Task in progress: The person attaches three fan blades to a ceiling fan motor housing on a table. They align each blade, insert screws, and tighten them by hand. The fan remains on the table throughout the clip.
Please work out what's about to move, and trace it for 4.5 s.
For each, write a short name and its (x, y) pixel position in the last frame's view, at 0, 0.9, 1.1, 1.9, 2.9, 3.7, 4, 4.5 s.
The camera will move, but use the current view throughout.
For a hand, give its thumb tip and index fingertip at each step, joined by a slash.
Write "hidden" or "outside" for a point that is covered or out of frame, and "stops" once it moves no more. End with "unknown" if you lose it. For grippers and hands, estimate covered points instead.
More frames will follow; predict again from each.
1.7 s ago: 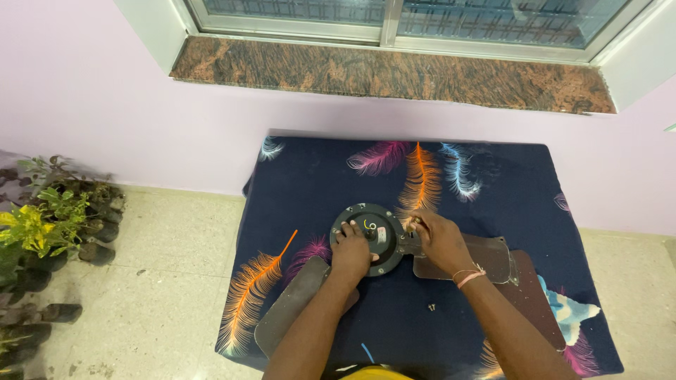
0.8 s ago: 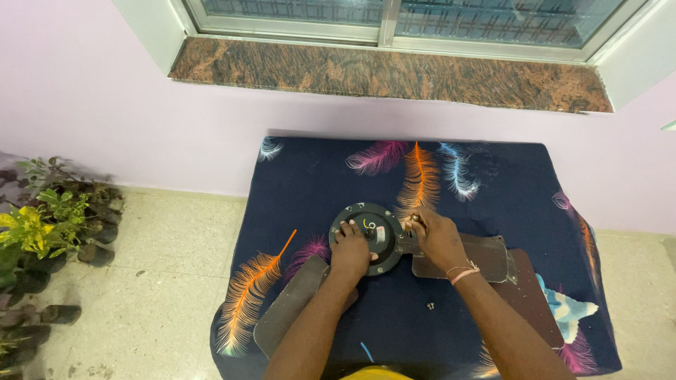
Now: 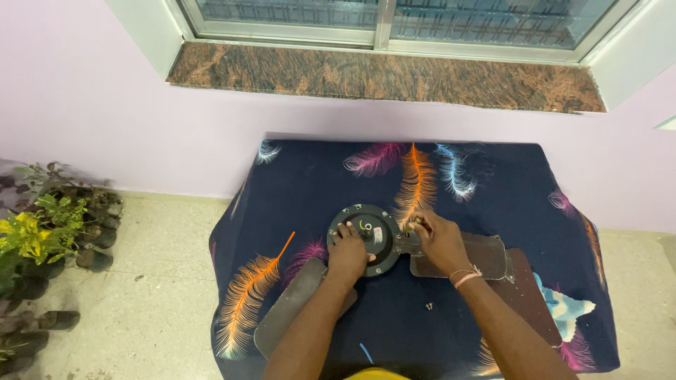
small yellow screwdriver: (412, 225) (409, 237) (399, 240) (390, 244) (404, 236) (407, 221) (408, 219) (400, 217)
left hand: (374, 258)/(346, 222) (345, 255)/(317, 229) (339, 261)/(320, 249) (367, 284)/(348, 272) (427, 301)/(395, 267) (372, 266)/(347, 223) stops
right hand: (411, 225)/(411, 219) (410, 235)/(413, 223) (398, 242)/(397, 228) (390, 240)/(386, 225) (406, 233)/(405, 217) (413, 219)/(409, 204) (409, 218)/(411, 206) (395, 217)/(406, 209)

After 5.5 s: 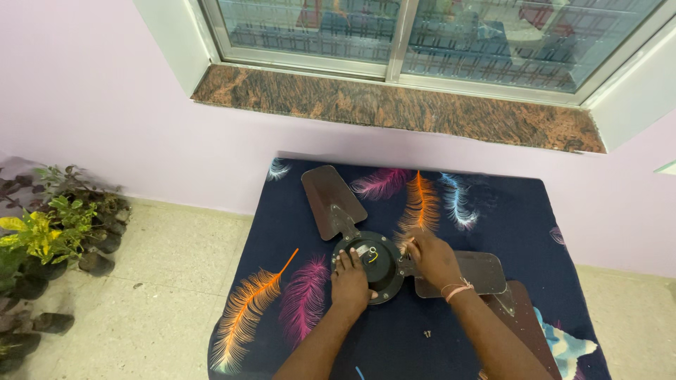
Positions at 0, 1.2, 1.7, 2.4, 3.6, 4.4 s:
right hand: (407, 244)/(409, 236) (407, 243)/(407, 230) (408, 247)/(410, 237) (410, 244)/(409, 229) (409, 259)/(415, 251) (408, 259)/(407, 242)

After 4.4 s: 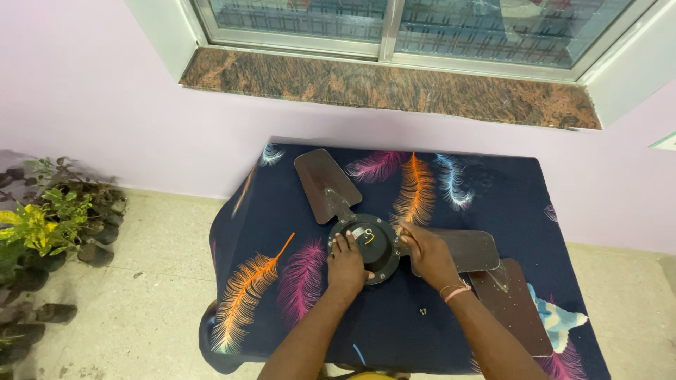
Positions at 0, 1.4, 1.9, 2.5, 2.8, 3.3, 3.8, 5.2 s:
right hand: (403, 237)/(402, 221) (407, 237)/(407, 227) (406, 241)/(405, 227) (406, 239)/(406, 228) (408, 237)/(404, 225) (409, 236)/(404, 224) (408, 235)/(403, 223) (400, 223)/(408, 211)

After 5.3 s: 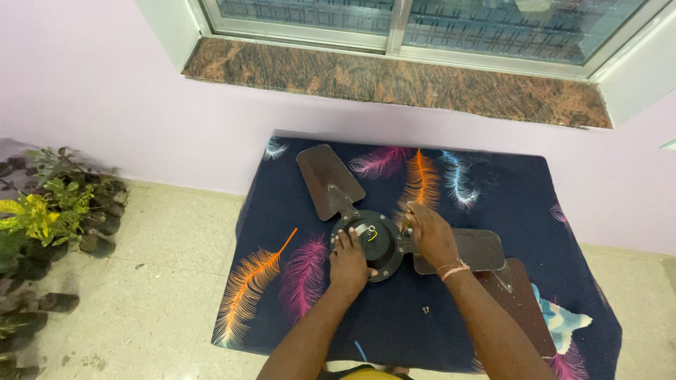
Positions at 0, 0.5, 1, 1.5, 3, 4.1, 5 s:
right hand: (407, 215)/(409, 201) (404, 215)/(409, 207) (399, 217)/(405, 213) (414, 222)/(416, 206) (406, 234)/(414, 224) (404, 229)/(409, 217) (409, 231)/(404, 215)

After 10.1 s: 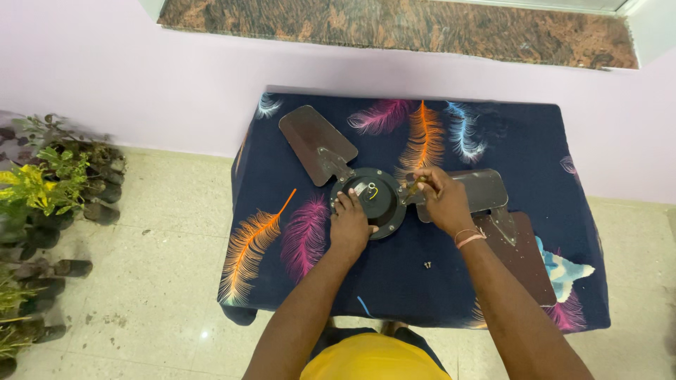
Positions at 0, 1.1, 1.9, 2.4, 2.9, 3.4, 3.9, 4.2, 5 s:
brown fan blade: (518, 258) (518, 258) (518, 258) (515, 252) (515, 249) (460, 233) (465, 232) (461, 233) (444, 249)
small yellow screwdriver: (413, 188) (408, 189) (449, 190) (507, 232) (508, 234) (448, 227) (452, 226) (448, 228) (533, 256)
left hand: (376, 229)/(348, 189) (377, 230)/(349, 189) (375, 229)/(348, 191) (373, 225)/(356, 199) (373, 225)/(356, 202) (375, 226)/(356, 201) (369, 232)/(359, 204) (376, 234)/(365, 216) (391, 228)/(397, 229)
right hand: (420, 185)/(417, 173) (409, 188)/(408, 178) (451, 175)/(457, 163) (485, 238)/(516, 226) (477, 248)/(529, 217) (432, 256)/(447, 199) (441, 257)/(449, 199) (438, 261)/(444, 198) (520, 262)/(514, 234)

